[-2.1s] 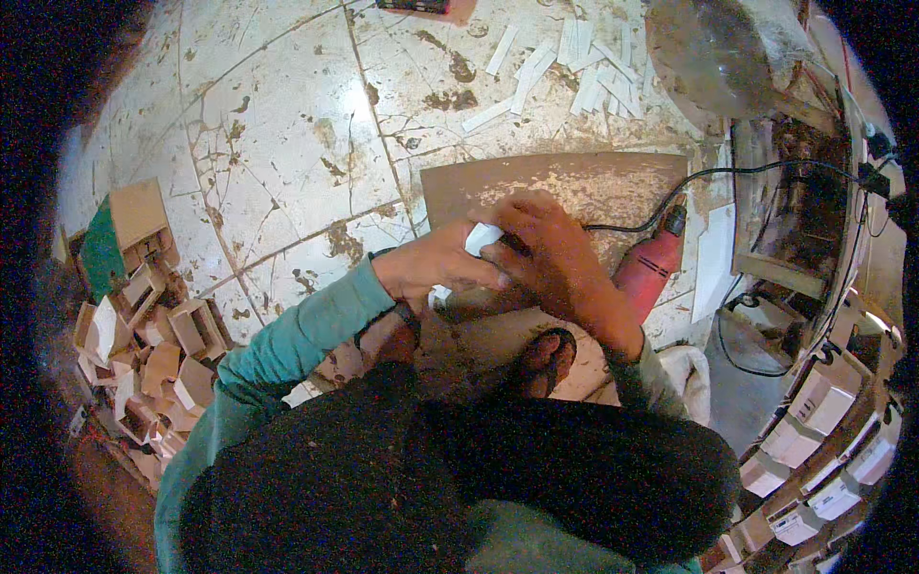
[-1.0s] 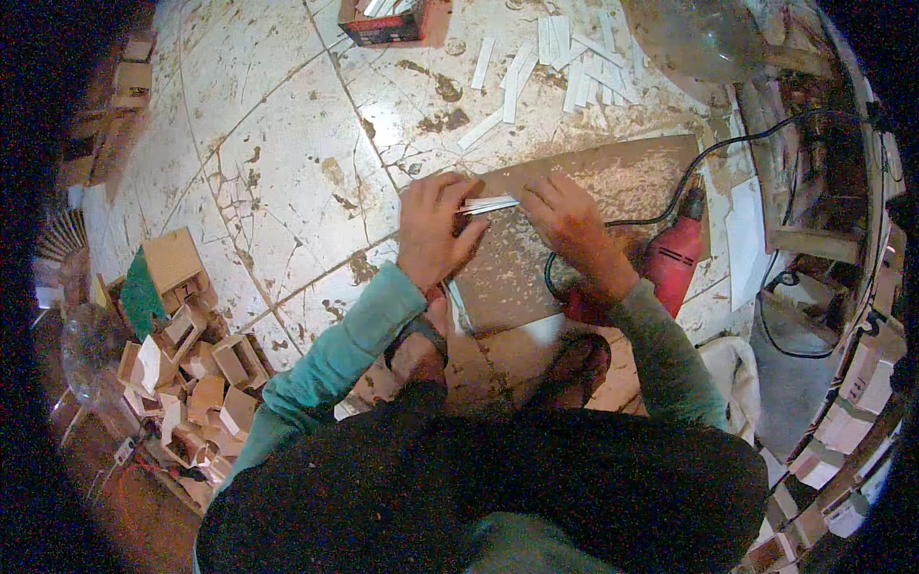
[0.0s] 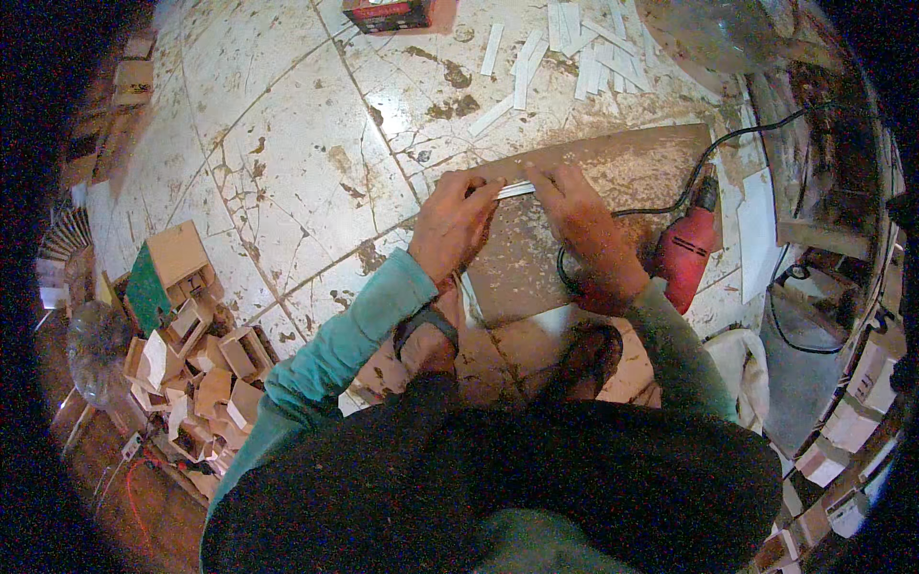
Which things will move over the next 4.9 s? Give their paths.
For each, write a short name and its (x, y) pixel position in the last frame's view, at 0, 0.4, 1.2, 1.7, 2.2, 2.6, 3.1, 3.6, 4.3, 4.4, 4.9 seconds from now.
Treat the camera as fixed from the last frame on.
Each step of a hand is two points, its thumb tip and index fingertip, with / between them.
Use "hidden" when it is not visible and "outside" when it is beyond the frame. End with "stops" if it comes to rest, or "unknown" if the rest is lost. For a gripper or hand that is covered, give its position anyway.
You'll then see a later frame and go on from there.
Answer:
red electric drill: (684, 253) (684, 253) (684, 253) (684, 253) (684, 253) (684, 253) (684, 253) (673, 257) (677, 255) (685, 248) (720, 273)
stack of white strips: (513, 189) (520, 188) (537, 213) (532, 204) (537, 214) (547, 215) (552, 210) (545, 207) (536, 216) (538, 217) (544, 178)
left hand: (492, 208)/(498, 184) (492, 208)/(505, 182) (529, 228)/(528, 206) (520, 216)/(513, 195) (529, 234)/(520, 212) (540, 233)/(538, 213) (542, 225)/(541, 211) (541, 230)/(535, 218) (556, 229)/(545, 219) (557, 229)/(546, 219) (543, 199)/(534, 188)
right hand: (545, 207)/(528, 167) (541, 193)/(535, 171) (561, 213)/(557, 209) (556, 220)/(562, 185) (561, 210)/(553, 211) (573, 213)/(566, 215) (635, 226)/(637, 218) (668, 321)/(662, 309) (654, 242)/(648, 228) (661, 243)/(655, 228) (730, 311)/(730, 291)

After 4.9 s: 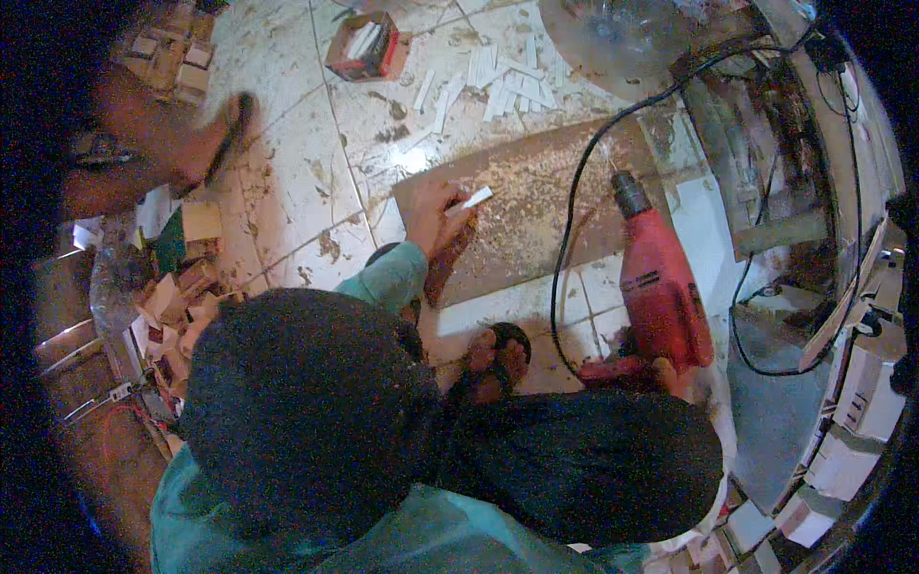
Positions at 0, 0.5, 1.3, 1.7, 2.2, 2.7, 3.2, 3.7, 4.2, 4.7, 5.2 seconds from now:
red electric drill: (658, 290) (765, 304) (553, 179) (528, 170) (520, 174) (514, 174) (513, 173) (521, 178) (523, 181) (486, 166) (461, 166)
stack of white strips: (474, 198) (485, 208) (495, 211) (500, 212) (496, 210) (498, 211) (499, 212) (503, 212) stops
left hand: (471, 215)/(465, 207) (479, 221)/(474, 209) (490, 226)/(486, 210) (496, 229)/(491, 214) (492, 224)/(485, 213) (492, 230)/(488, 214) (496, 230)/(491, 214) (498, 230)/(493, 214) stops
right hand: (667, 329)/(677, 313) (745, 358)/(792, 363) (598, 233)/(634, 146) (560, 220)/(600, 144) (567, 229)/(586, 146) (568, 231)/(564, 136) (529, 221)/(588, 144) (570, 241)/(570, 140) (573, 241)/(570, 141) (541, 202)/(526, 124) (504, 207)/(506, 133)

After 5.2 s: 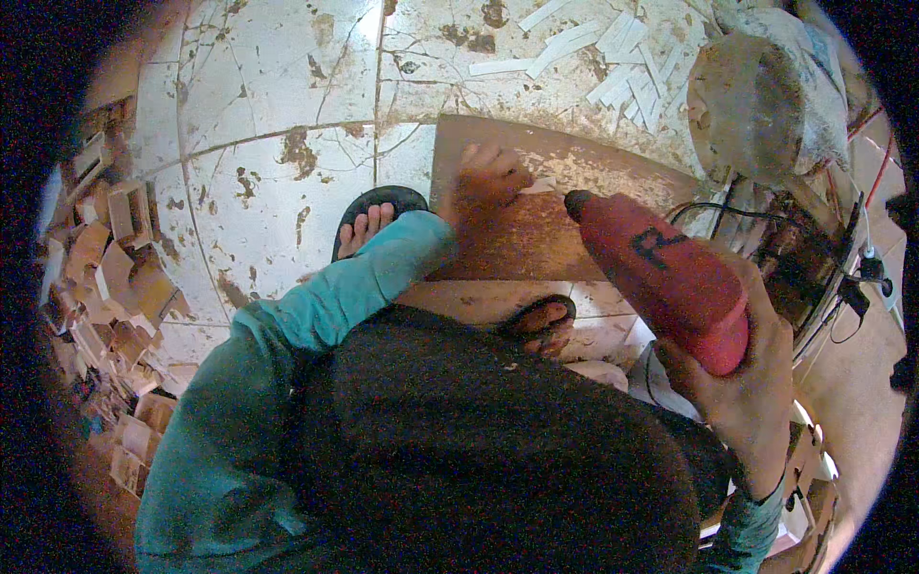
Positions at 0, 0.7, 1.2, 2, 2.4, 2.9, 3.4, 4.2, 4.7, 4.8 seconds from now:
red electric drill: (661, 273) (660, 270) (661, 269) (650, 266) (632, 259) (736, 315) (655, 292) (614, 298) (621, 271) (628, 273)
stack of white strips: (536, 187) (537, 186) (538, 185) (540, 185) (539, 183) (529, 185) outside hidden hidden hidden
stack of white strips: hidden hidden hidden hidden hidden hidden hidden (541, 32) (546, 27) (579, 18)
left hand: (521, 198)/(526, 184) (521, 200)/(523, 186) (521, 199)/(523, 185) (520, 199)/(525, 185) (517, 198)/(521, 182) (515, 201)/(517, 176) outside (506, 50)/(503, 32) (531, 49)/(517, 37) (560, 34)/(547, 25)
right hand: (669, 348)/(703, 255) (665, 350)/(697, 255) (673, 335)/(705, 249) (660, 332)/(690, 242) (641, 326)/(671, 240) (755, 405)/(797, 350) (676, 348)/(661, 312) (615, 326)/(603, 291) (624, 311)/(613, 276) (624, 312)/(613, 274)

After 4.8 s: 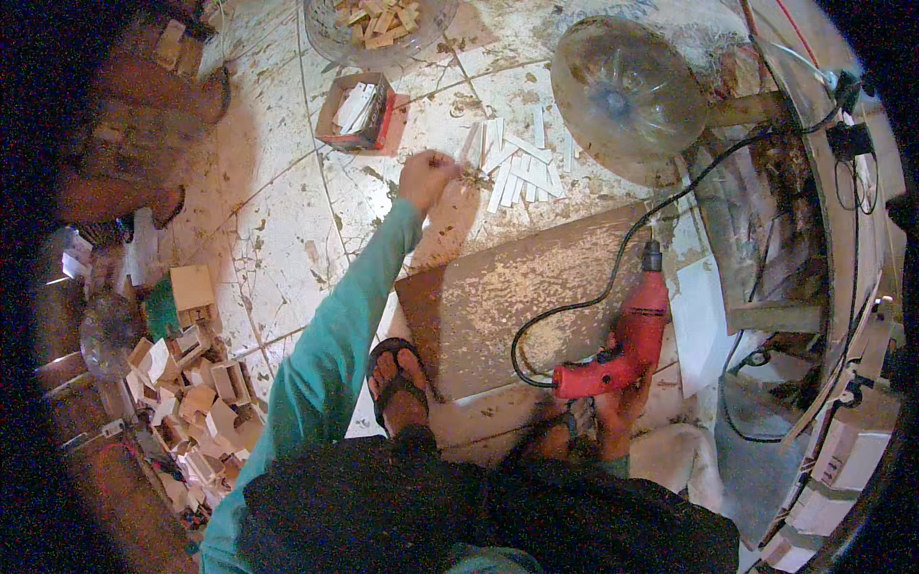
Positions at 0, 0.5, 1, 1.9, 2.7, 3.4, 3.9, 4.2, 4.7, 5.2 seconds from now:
stack of white strips: (465, 149) (455, 156) (446, 158) (526, 306) (495, 353) (482, 362) (496, 379) (507, 341) (503, 338) (503, 332)
left hand: (460, 172)/(451, 171) (455, 175)/(443, 163) (440, 181)/(424, 169) (543, 332)/(544, 316) (509, 350)/(496, 369) (477, 361)/(518, 386) (521, 362)/(536, 365) (507, 333)/(522, 337) (520, 349)/(524, 338) (504, 343)/(504, 325)
right hand: (653, 367)/(629, 337) (654, 370)/(636, 343) (650, 372)/(631, 352) (536, 278)/(525, 240) (515, 334)/(502, 312) (509, 338)/(494, 313) (523, 348)/(514, 334) (527, 327)/(520, 297) (512, 337)/(504, 311) (516, 339)/(506, 319)

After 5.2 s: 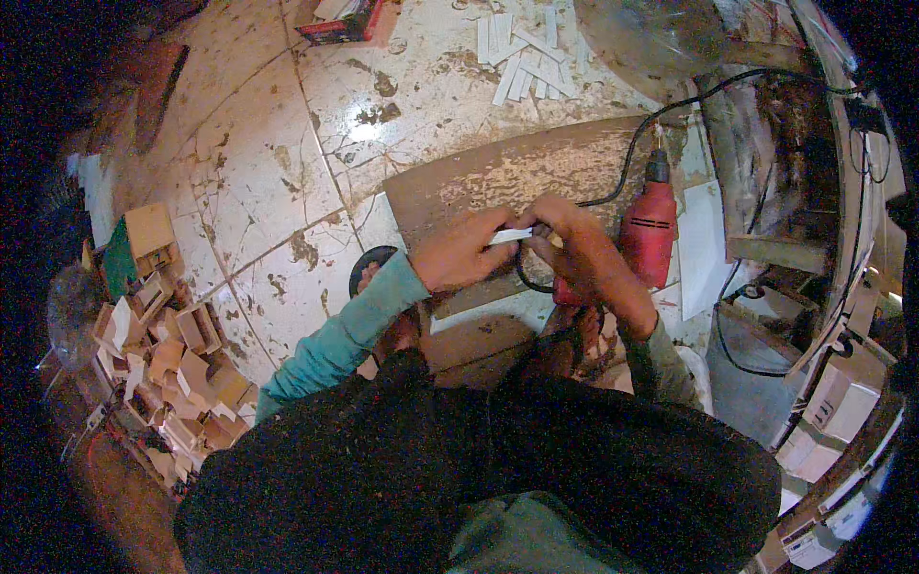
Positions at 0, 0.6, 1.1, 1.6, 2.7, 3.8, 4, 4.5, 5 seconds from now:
red electric drill: (649, 237) (649, 237) (649, 237) (649, 237) (649, 237) (646, 243) (656, 244) (776, 314) (723, 247)
stack of white strips: (510, 235) (502, 220) (482, 194) (488, 203) (492, 198) (490, 199) (492, 200) (501, 196) (503, 196)
left hand: (510, 248)/(508, 229) (501, 234)/(501, 214) (488, 206)/(497, 185) (475, 219)/(477, 208) (480, 213)/(478, 198) (487, 213)/(482, 193) (488, 212)/(484, 193) stops
right hand: (527, 242)/(517, 219) (518, 225)/(510, 207) (494, 213)/(483, 194) (514, 199)/(512, 188) (526, 191)/(528, 181) (647, 279)/(631, 271) (671, 273)/(649, 257) (773, 369)/(783, 339) (769, 335)/(804, 263)

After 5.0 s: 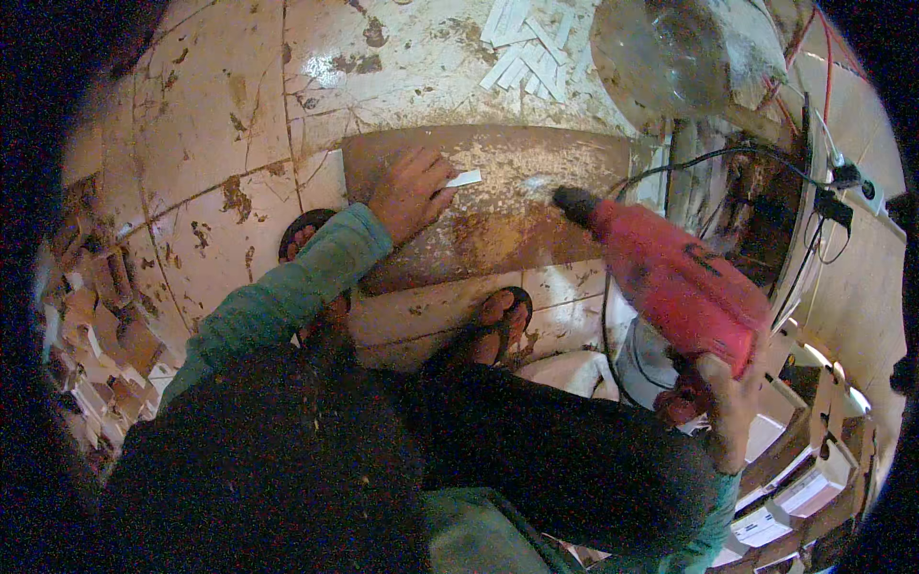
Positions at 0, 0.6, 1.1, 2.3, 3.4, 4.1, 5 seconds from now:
red electric drill: (675, 284) (616, 245) (611, 243) (596, 237) (585, 204) (577, 199) (560, 231)
right hand: (701, 368)/(741, 313) (644, 322)/(683, 241) (639, 318)/(677, 238) (619, 310)/(655, 215) (615, 277)/(638, 173) (615, 272)/(621, 169) (586, 299)/(607, 198)

